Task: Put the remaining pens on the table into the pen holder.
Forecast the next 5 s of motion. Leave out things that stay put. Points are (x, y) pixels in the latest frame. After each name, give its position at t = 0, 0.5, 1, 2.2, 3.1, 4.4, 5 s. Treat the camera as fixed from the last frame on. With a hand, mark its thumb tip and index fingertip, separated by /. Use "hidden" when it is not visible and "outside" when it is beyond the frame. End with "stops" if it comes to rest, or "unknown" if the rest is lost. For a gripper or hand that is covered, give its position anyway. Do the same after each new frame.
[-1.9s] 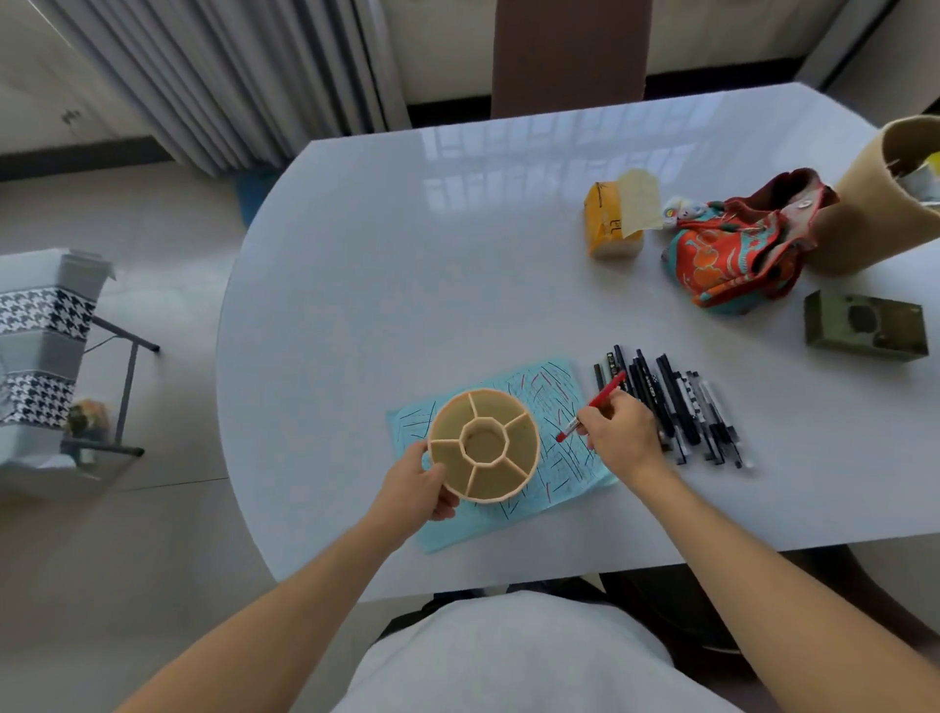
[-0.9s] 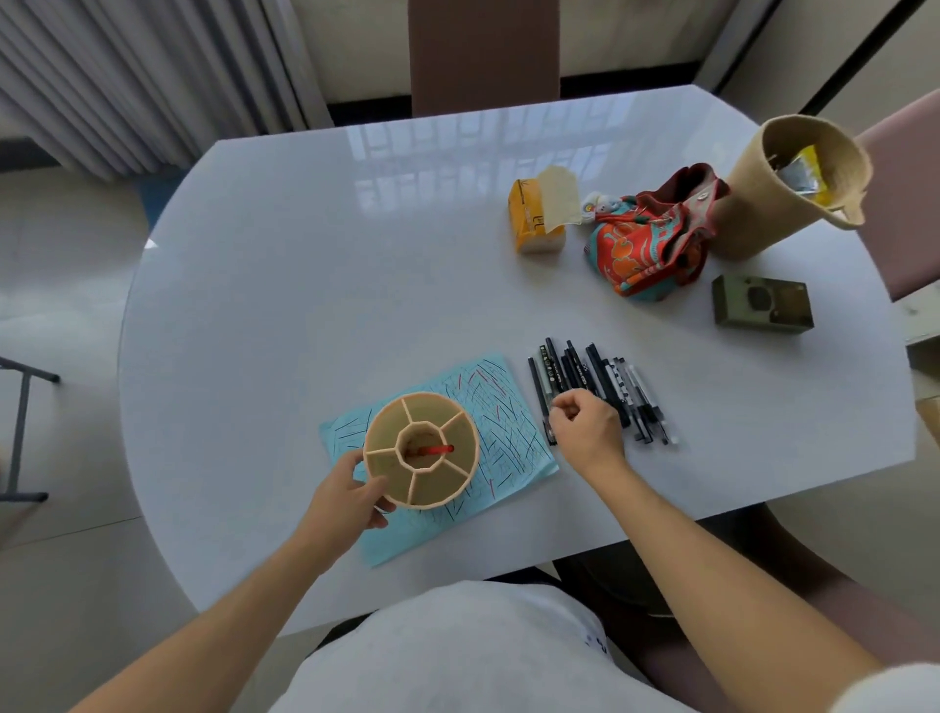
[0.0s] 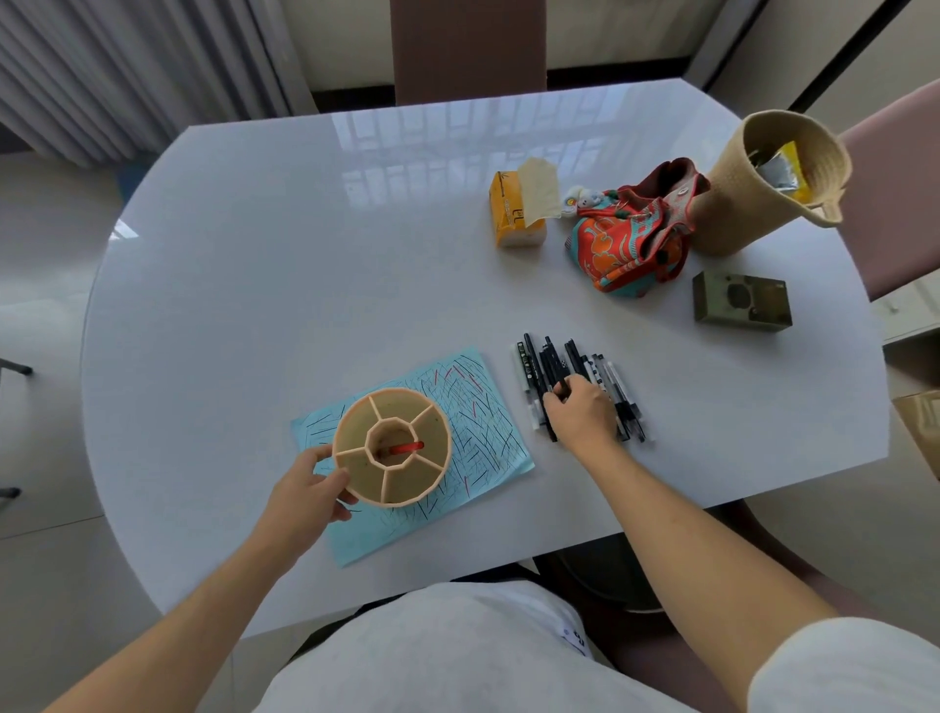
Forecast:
bunch of black pens with silver tips: (557, 370) (551, 381) (544, 396) (457, 405) (412, 406) stops
bunch of pale gray pens: hidden (494, 390) (494, 390) (494, 390) (494, 390) (511, 414) (473, 433)
left hand: (347, 464)/(343, 451) (348, 467)/(346, 456) (347, 460)/(347, 457) (355, 470)/(351, 472) (353, 474)/(351, 475) (348, 464)/(348, 455) (382, 490)/(352, 460)
right hand: (554, 395)/(558, 400) (553, 393)/(565, 398) (537, 403)/(558, 413) (444, 388)/(432, 386) (531, 382)/(538, 370) (499, 410)/(492, 412) (466, 418)/(453, 410)

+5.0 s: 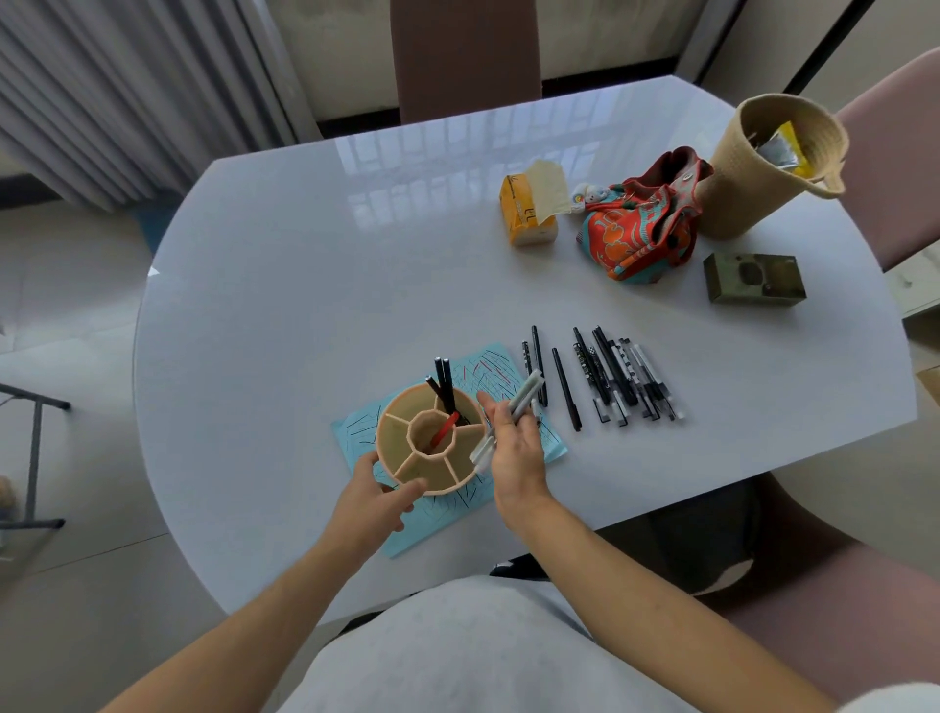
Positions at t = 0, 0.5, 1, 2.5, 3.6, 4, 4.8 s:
bunch of pale gray pens: (507, 419) (482, 432) (421, 390) stops
bunch of black dotted pens: (590, 373) (590, 373) (590, 373) (600, 363) (592, 391) (515, 392) (471, 398)
bunch of slim black pens: hidden hidden hidden (554, 359) (554, 359) (554, 359) (535, 360)
left hand: (426, 478)/(394, 454) (394, 452)/(373, 441) (384, 445)/(393, 443) (386, 454)/(396, 462) (390, 468)/(391, 490) (393, 462)/(392, 455) (392, 460)/(391, 452)
right hand: (500, 404)/(487, 399) (478, 417)/(471, 413) (539, 378)/(537, 379) (599, 377)/(613, 382) (583, 398)/(574, 396) (510, 385)/(510, 378) (544, 378)/(553, 372)

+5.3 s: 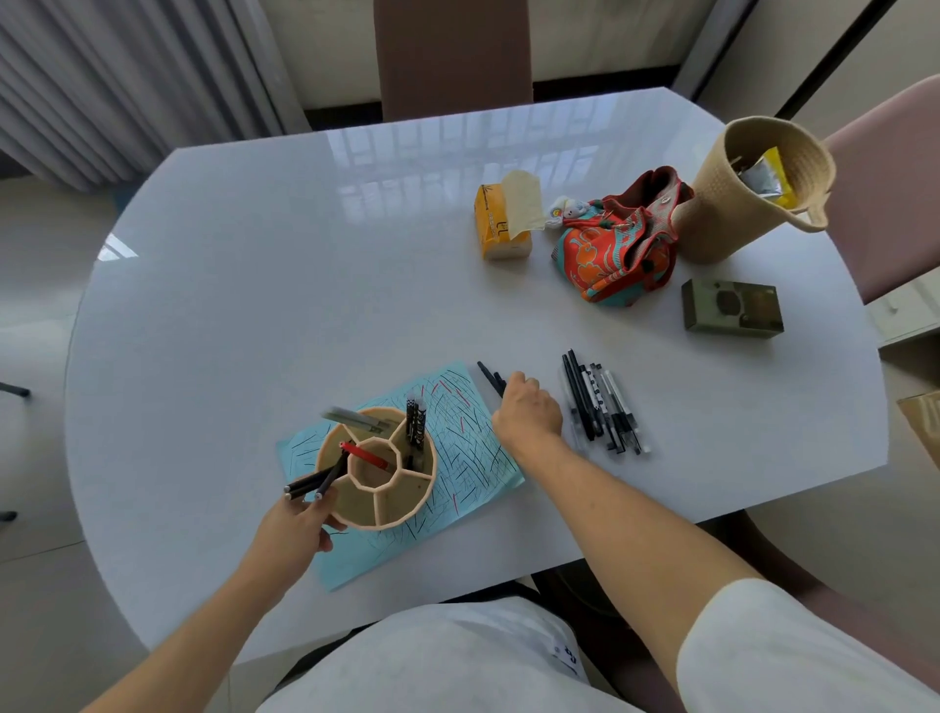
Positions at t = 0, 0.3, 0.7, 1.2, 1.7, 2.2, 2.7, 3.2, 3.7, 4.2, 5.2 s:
bunch of slim black pens: (499, 387) (563, 374) (571, 374) (560, 379) (463, 439) (393, 501) (323, 508) stops
pale gray pen: hidden hidden hidden (553, 430) (553, 430) (553, 430) (557, 405) (485, 382) (398, 414) (398, 414) hidden
black pen: hidden hidden hidden hidden (576, 394) (576, 394) (576, 394) (576, 394) (576, 394) (577, 379) (371, 405)
left hand: (329, 488)/(336, 489) (330, 488)/(334, 497) (330, 488)/(336, 498) (333, 483)/(336, 485) (352, 504)/(341, 502) (350, 502)/(338, 502) (345, 494)/(332, 477) (325, 469)/(334, 463) (327, 460)/(336, 456) (327, 462)/(340, 461) (319, 448)/(330, 447)
right hand: (508, 410)/(517, 389) (560, 391)/(564, 389) (574, 389)/(584, 393) (557, 392)/(575, 400) (466, 409)/(464, 408) (434, 445)/(432, 437) (566, 421)/(569, 406) (478, 384)/(477, 383) (461, 388)/(466, 405) (587, 395)/(593, 393) (388, 415)/(381, 412)

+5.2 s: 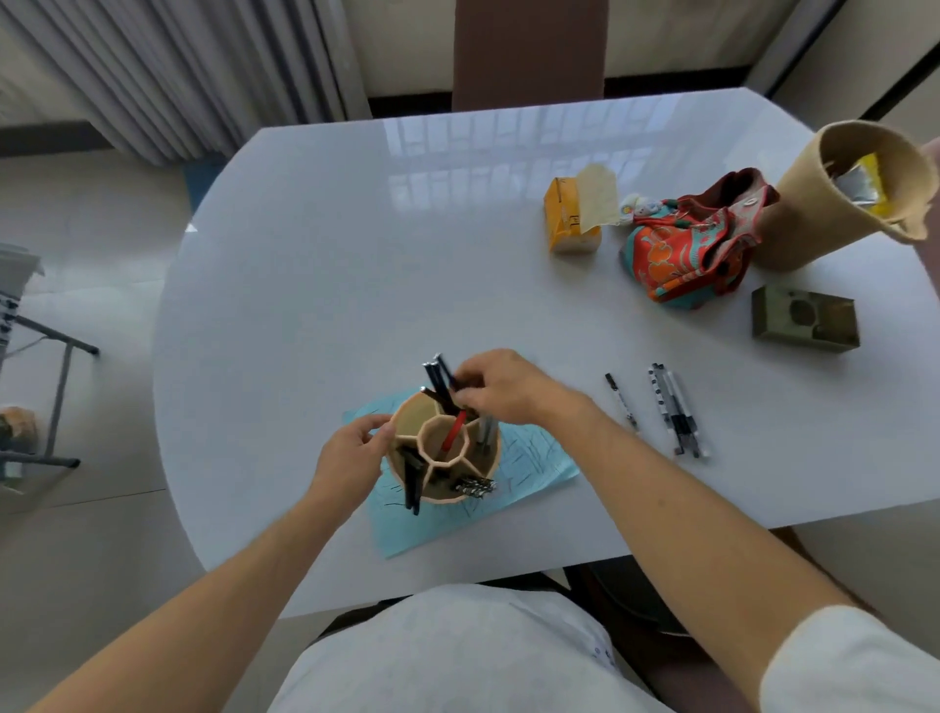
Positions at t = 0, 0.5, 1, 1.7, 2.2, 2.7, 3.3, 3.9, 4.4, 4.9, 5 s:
black pen: (448, 382) (475, 396) (475, 396) (475, 396) hidden hidden hidden hidden hidden hidden hidden
black-and-white patterned pens: (662, 404) (662, 404) (662, 404) (646, 400) (514, 448) (461, 491) stops
clear pens with black grips: (679, 407) (679, 407) (679, 407) (679, 407) (679, 407) (679, 407) (668, 397) (637, 398) (534, 351) (442, 392) (439, 390)
left hand: (391, 420)/(401, 420) (387, 411)/(403, 413) (367, 446)/(386, 444) (378, 478)/(390, 456) (386, 470)/(389, 457) (391, 465)/(394, 459) (387, 451)/(396, 447) (386, 440)/(393, 443) (370, 431)/(385, 427) (389, 460)/(390, 441) (388, 457)/(390, 438)
right hand: (459, 394)/(451, 391) (637, 418)/(636, 410) (631, 430)/(631, 431) (635, 415)/(634, 425) (500, 414)/(487, 436) (486, 449)/(482, 460) (655, 414)/(677, 418) (646, 422)/(652, 420) (516, 347)/(514, 352) (457, 387)/(472, 394) (513, 370)/(523, 383)

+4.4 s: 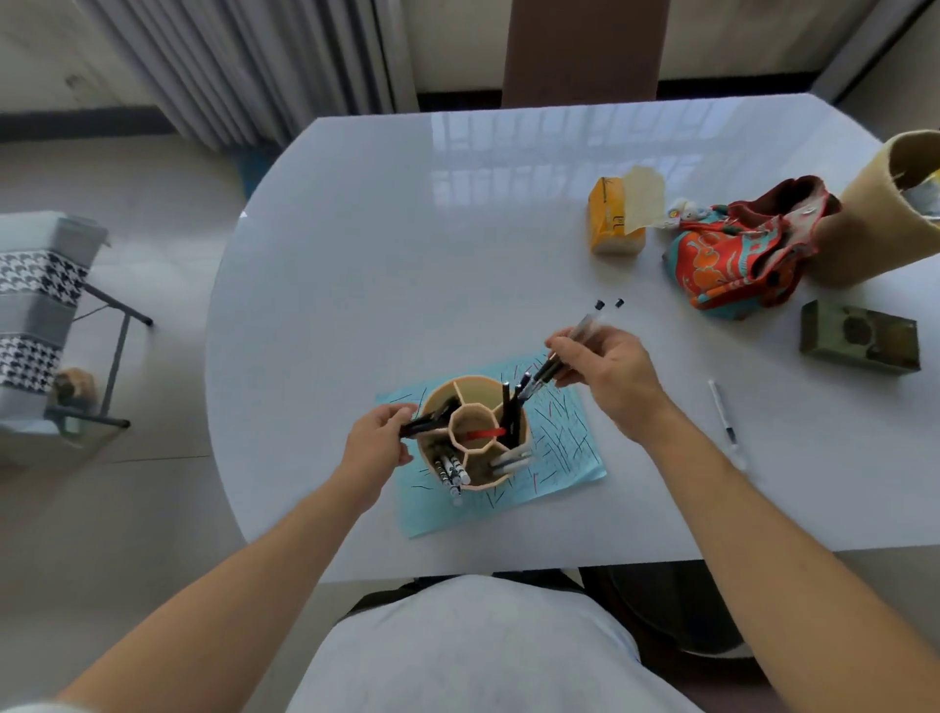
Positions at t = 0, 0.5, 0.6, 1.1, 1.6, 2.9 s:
clear pens with black grips: (567, 350) (471, 385) stops
translucent white pen: (727, 423) (727, 423) (727, 423) (694, 423) (616, 428) (498, 461)
left hand: (401, 414)/(416, 412) (418, 443)/(419, 425) (417, 440)/(419, 423) (420, 431)/(424, 426) (421, 428)/(425, 426) (437, 468)/(429, 470)
right hand: (552, 340)/(550, 345) (490, 377)/(504, 385) (546, 364)/(555, 379) (699, 436)/(701, 429) (615, 434)/(601, 424) (510, 462)/(507, 456)

